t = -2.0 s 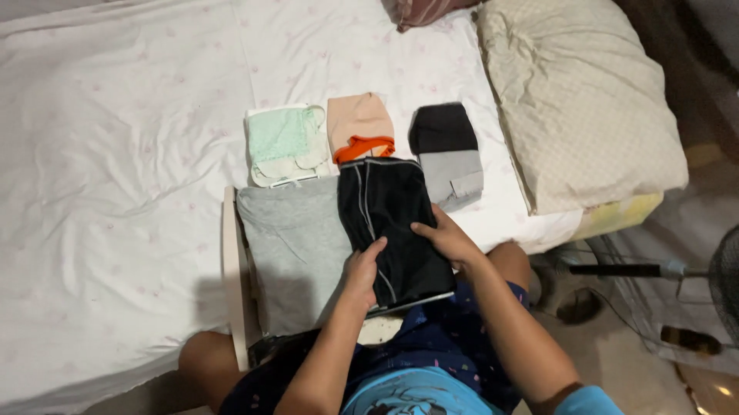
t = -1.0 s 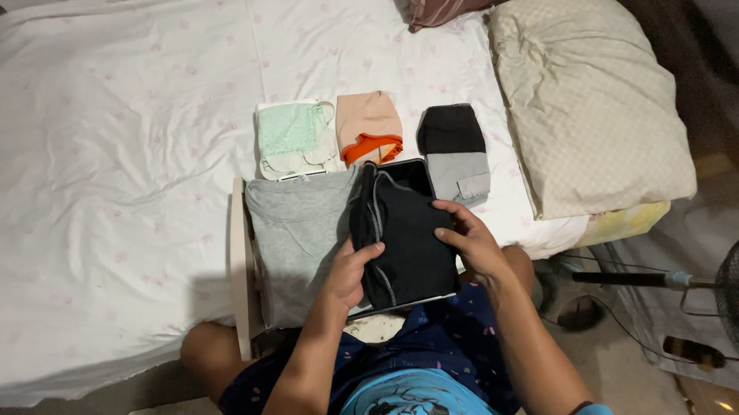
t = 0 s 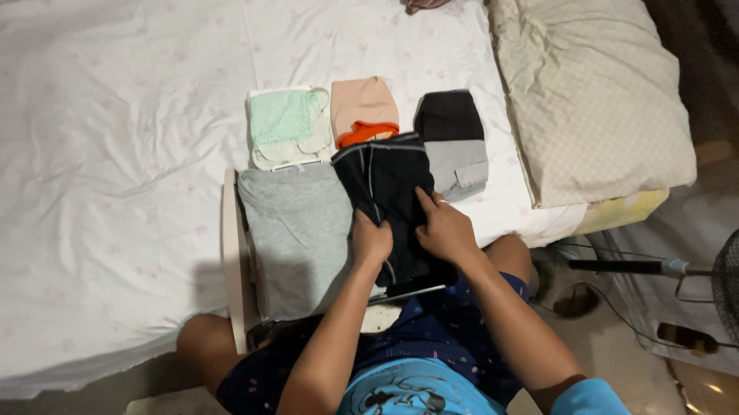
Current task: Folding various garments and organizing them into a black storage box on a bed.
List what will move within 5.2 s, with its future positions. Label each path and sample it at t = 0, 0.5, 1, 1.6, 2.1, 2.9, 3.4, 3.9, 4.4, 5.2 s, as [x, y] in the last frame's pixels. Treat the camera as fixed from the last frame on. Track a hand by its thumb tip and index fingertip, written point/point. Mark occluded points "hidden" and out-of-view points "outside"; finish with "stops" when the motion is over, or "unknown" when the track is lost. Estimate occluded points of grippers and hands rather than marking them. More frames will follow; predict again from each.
black shorts with gray stitching: [393, 207] [393, 215] [397, 228] stops
folded black and gray clothing: [453, 143] [453, 143] [453, 143] [453, 143] [453, 143] [457, 142] [461, 140] [396, 219] [396, 222] [391, 226]
left hand: [381, 222]/[359, 206] [365, 225]/[357, 214] [290, 215]/[281, 214] [355, 234]/[332, 208] [343, 229]/[336, 235] [340, 224]/[332, 234] [342, 226]/[336, 231] [388, 226]/[388, 205] [390, 223]/[384, 202] [322, 226]/[320, 227]
right hand: [421, 231]/[418, 189] [384, 224]/[372, 191] [372, 225]/[378, 198] [369, 214]/[365, 192] [482, 152]/[488, 136] [471, 147]/[479, 138] [485, 156]/[491, 145] [418, 237]/[423, 211] [422, 217]/[417, 182] [406, 214]/[410, 180]

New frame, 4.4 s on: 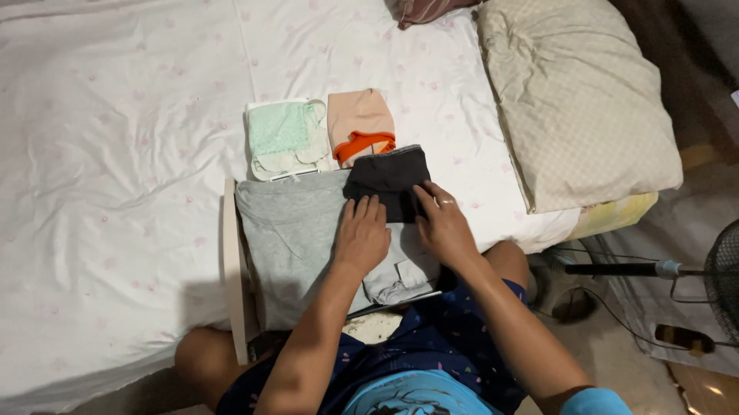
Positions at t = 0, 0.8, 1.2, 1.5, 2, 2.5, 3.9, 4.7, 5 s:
black shorts with gray stitching: [394, 229] [394, 229] [394, 229] [394, 229] [394, 229] [395, 229] [394, 230] [404, 237] [471, 168]
folded black and gray clothing: [395, 225] [390, 230] [492, 160] [498, 157] [471, 180] stops
left hand: [389, 226]/[383, 206] [322, 230]/[320, 231] [293, 219]/[293, 222] [293, 220]/[291, 222] [293, 218]/[290, 223] [301, 222]/[299, 224] [342, 280]/[344, 287] [351, 227]/[396, 218] [437, 174]/[481, 169]
right hand: [420, 219]/[415, 185] [405, 217]/[408, 184] [531, 130]/[539, 91] [524, 139]/[525, 118] [470, 197]/[474, 179] [394, 290]/[388, 255] [399, 255]/[389, 251] [428, 286]/[386, 253] [517, 241]/[464, 209]

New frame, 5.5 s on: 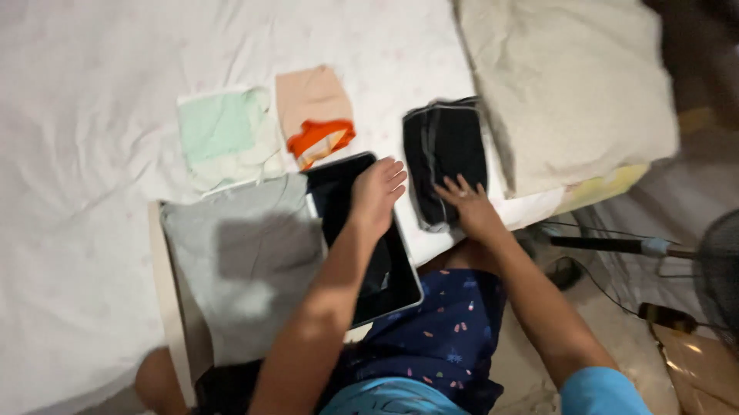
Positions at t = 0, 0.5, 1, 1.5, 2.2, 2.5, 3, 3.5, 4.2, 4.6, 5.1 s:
plain black folded garment: [344, 213] [344, 213] [348, 233] [337, 257] [369, 281] [372, 286] [389, 265] [437, 71] [371, 111] stops
left hand: [394, 157]/[397, 160] [244, 280]/[247, 286] [243, 329]/[245, 332] [257, 313]/[265, 302] [340, 264]/[386, 255] [345, 273]/[381, 261] [354, 285]/[345, 256] [295, 284]/[291, 289] [298, 286]/[298, 294] [298, 282]/[299, 289] [297, 284]/[297, 295]
right hand: [463, 212]/[434, 187] [384, 248]/[370, 228] [358, 252]/[343, 236] [363, 235]/[345, 218] [373, 365]/[356, 306] [422, 290]/[424, 237] [408, 268]/[438, 226] [459, 71]/[463, 49] [419, 105]/[429, 86] [459, 176]/[489, 165] [477, 168]/[473, 161]

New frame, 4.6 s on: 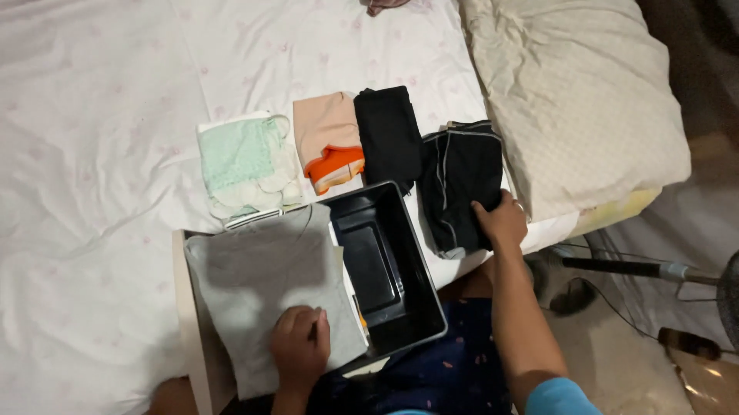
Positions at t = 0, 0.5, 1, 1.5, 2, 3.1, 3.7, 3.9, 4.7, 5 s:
black shorts with gray stitching: [462, 187] [470, 195] [436, 83] [397, 137] stops
folded black and gray clothing: [454, 252] [454, 252] [454, 252] [454, 252] [472, 219] [374, 278] [374, 274] [373, 276] [380, 267] [378, 262]
left hand: [320, 312]/[320, 319] [320, 315]/[319, 326] [322, 313]/[321, 322] [320, 313]/[318, 325] [324, 313]/[321, 322] [359, 303]/[341, 275] [379, 290]/[353, 269] [387, 319]/[377, 279] [363, 243]/[351, 233] [357, 244]/[351, 233]
right hand: [474, 202]/[503, 190] [494, 195]/[489, 187] [480, 79]/[463, 71] [461, 163]/[469, 158] [475, 224]/[486, 210] [393, 285]/[423, 225] [386, 312]/[387, 278] [410, 301]/[401, 270] [476, 281]/[490, 265] [480, 280]/[492, 266]

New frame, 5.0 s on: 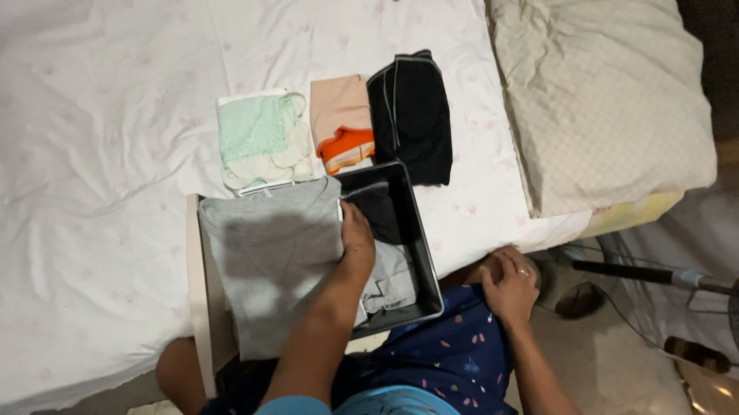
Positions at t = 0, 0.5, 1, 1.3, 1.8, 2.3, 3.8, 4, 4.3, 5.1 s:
black shorts with gray stitching: [411, 118] [411, 118] [406, 113] [414, 105] [505, 56] [480, 155] [479, 162] stops
plain black folded garment: [397, 120] [397, 120] [397, 120] [397, 120] [397, 120] [397, 120] [372, 262] [376, 257] [371, 259] [373, 243]
left hand: [363, 225]/[358, 214] [309, 237]/[302, 240] [285, 231]/[277, 236] [282, 231]/[275, 232] [282, 235]/[275, 230] [283, 233]/[275, 229] [285, 234]/[276, 232] [293, 236]/[282, 226] [373, 266]/[372, 247] [384, 308]/[369, 255]
right hand: [483, 269]/[497, 256] [453, 169]/[465, 164] [413, 133]/[432, 129] [427, 105]/[435, 97] [540, 56]/[535, 45] [498, 156]/[529, 136] [379, 258]/[398, 230] [383, 250]/[403, 225] [394, 260]/[396, 228] [376, 235]/[395, 210]

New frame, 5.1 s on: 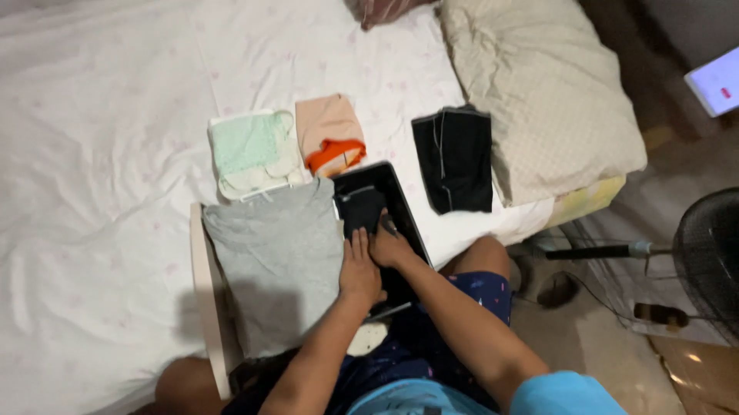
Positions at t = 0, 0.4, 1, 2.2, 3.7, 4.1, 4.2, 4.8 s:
black shorts with gray stitching: [455, 159] [455, 159] [455, 159] [459, 215] [372, 237] [379, 228] stops
left hand: [385, 297]/[366, 250] [389, 266]/[381, 242] [387, 290]/[380, 243] [390, 183]/[423, 190] [364, 208]/[341, 211] [387, 227]/[377, 210] [372, 224]/[368, 205] [359, 228]/[357, 207]
right hand: [370, 233]/[384, 210] [380, 226]/[375, 198] [415, 196]/[403, 187] [487, 225]/[488, 187] [407, 281]/[390, 266] [399, 275]/[388, 263] [400, 276]/[387, 259] [393, 270]/[386, 259]

